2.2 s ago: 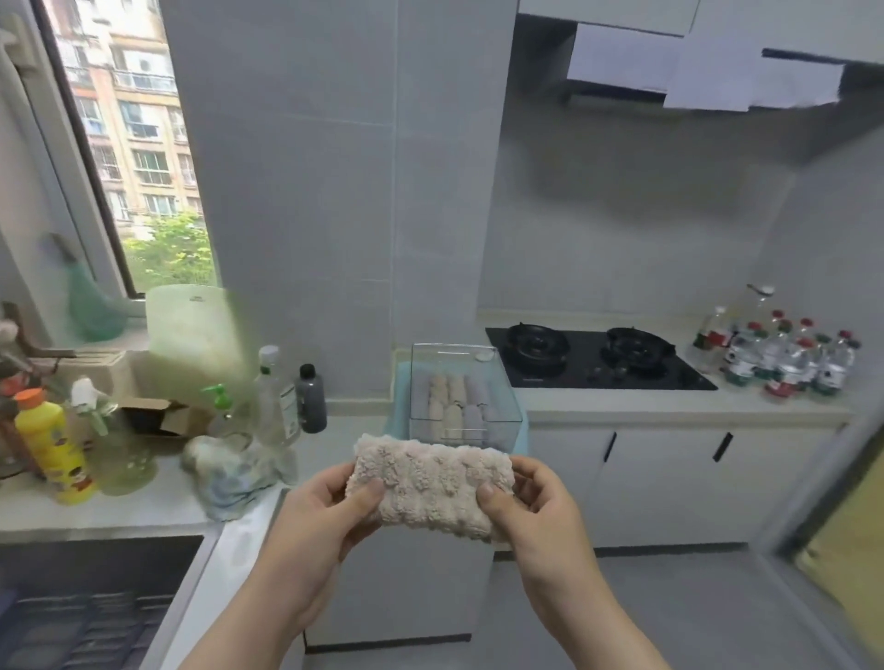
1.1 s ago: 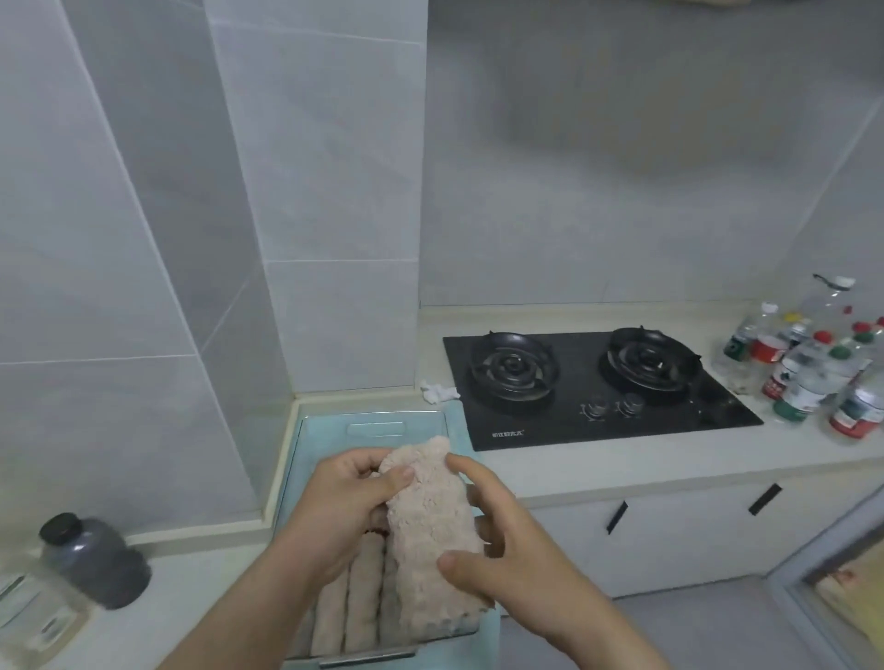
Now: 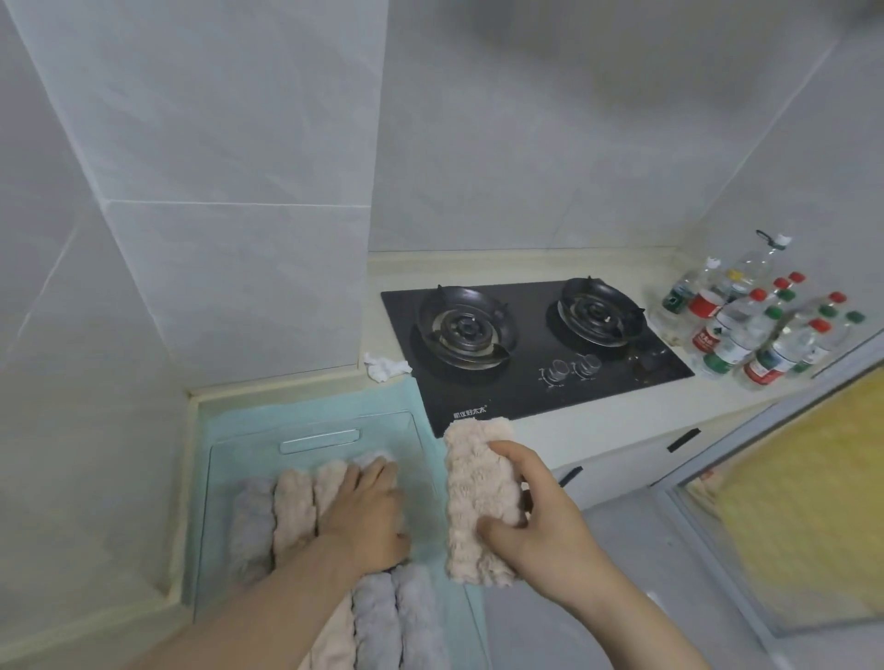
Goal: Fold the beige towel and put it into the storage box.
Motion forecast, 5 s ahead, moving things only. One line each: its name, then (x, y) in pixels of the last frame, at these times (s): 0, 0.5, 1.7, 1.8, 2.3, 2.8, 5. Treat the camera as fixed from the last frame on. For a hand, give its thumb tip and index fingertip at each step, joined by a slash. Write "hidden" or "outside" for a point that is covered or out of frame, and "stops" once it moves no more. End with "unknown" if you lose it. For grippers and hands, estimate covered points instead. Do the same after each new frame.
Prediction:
folded beige towel: (481, 500) (357, 493) (371, 489) (372, 489) (379, 516) stops
left hand: (405, 535)/(400, 497) (353, 546)/(358, 480) (315, 545)/(343, 496) (335, 540)/(348, 496) (319, 512)/(325, 490) outside (524, 635)/(490, 642)
right hand: (487, 522)/(482, 450) (374, 510)/(363, 448) (379, 517)/(364, 528) (383, 520)/(365, 533) (399, 510)/(378, 484) outside (383, 571)/(363, 575)

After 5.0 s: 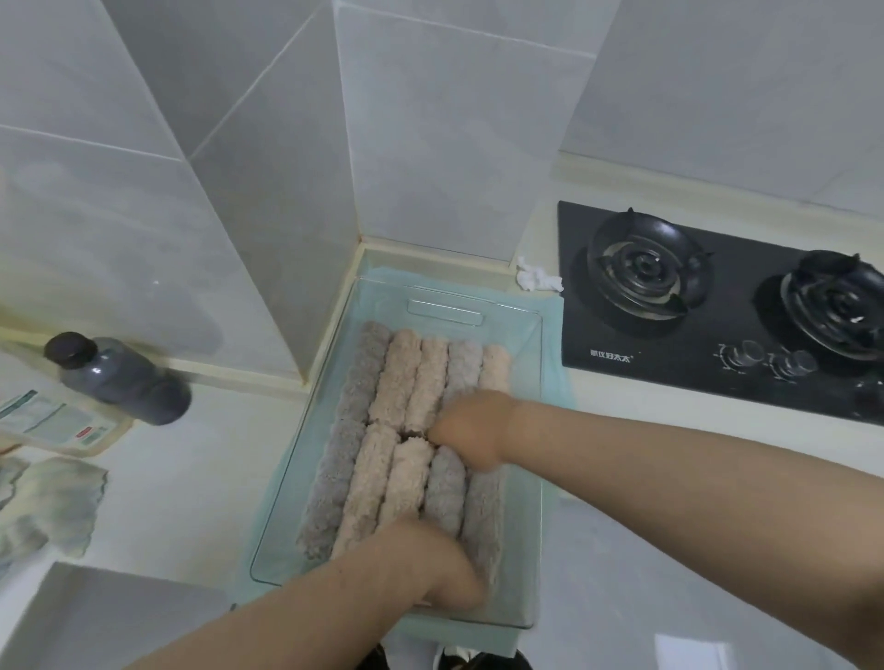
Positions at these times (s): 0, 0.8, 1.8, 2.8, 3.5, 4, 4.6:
left hand: (585, 579)/(545, 566) (477, 565)/(439, 549) (468, 524)/(452, 520) (420, 521)/(394, 475) (412, 498)/(403, 463) (378, 511)/(351, 471) (379, 490)/(365, 468)
right hand: (469, 452)/(450, 446) (505, 410)/(478, 411) (459, 380)/(445, 392) (446, 381)/(415, 381) (435, 375)/(417, 380) (412, 392)/(377, 388) (419, 399)/(380, 403)

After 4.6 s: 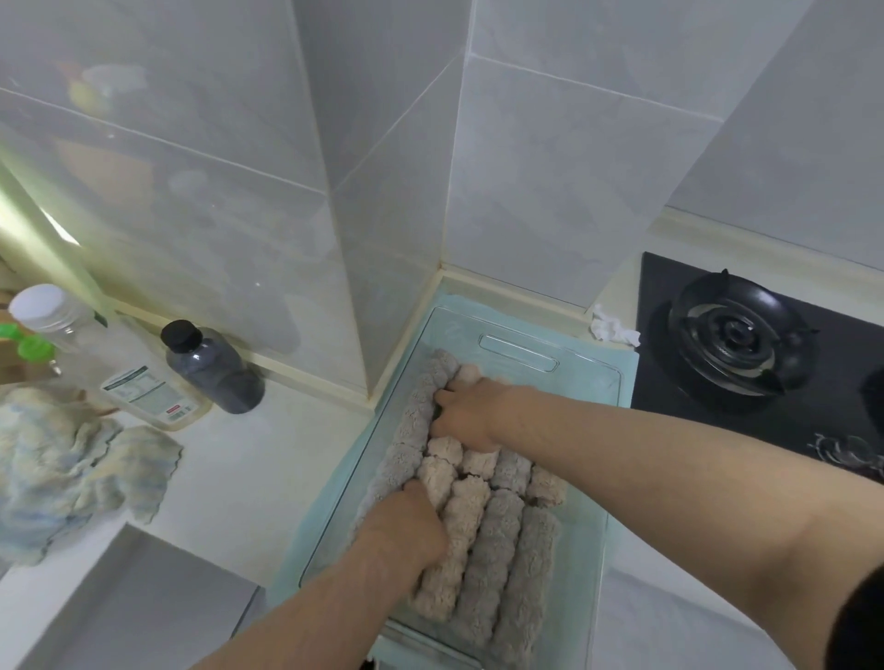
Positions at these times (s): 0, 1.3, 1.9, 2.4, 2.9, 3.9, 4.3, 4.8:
left hand: (425, 522)/(412, 495) (457, 502)/(471, 474) (463, 590)/(466, 565) (426, 617)/(427, 628) (422, 599)/(458, 607) (392, 566)/(412, 576) unknown
right hand: (476, 436)/(436, 432) (538, 429)/(500, 426) (567, 411)/(528, 397) unknown

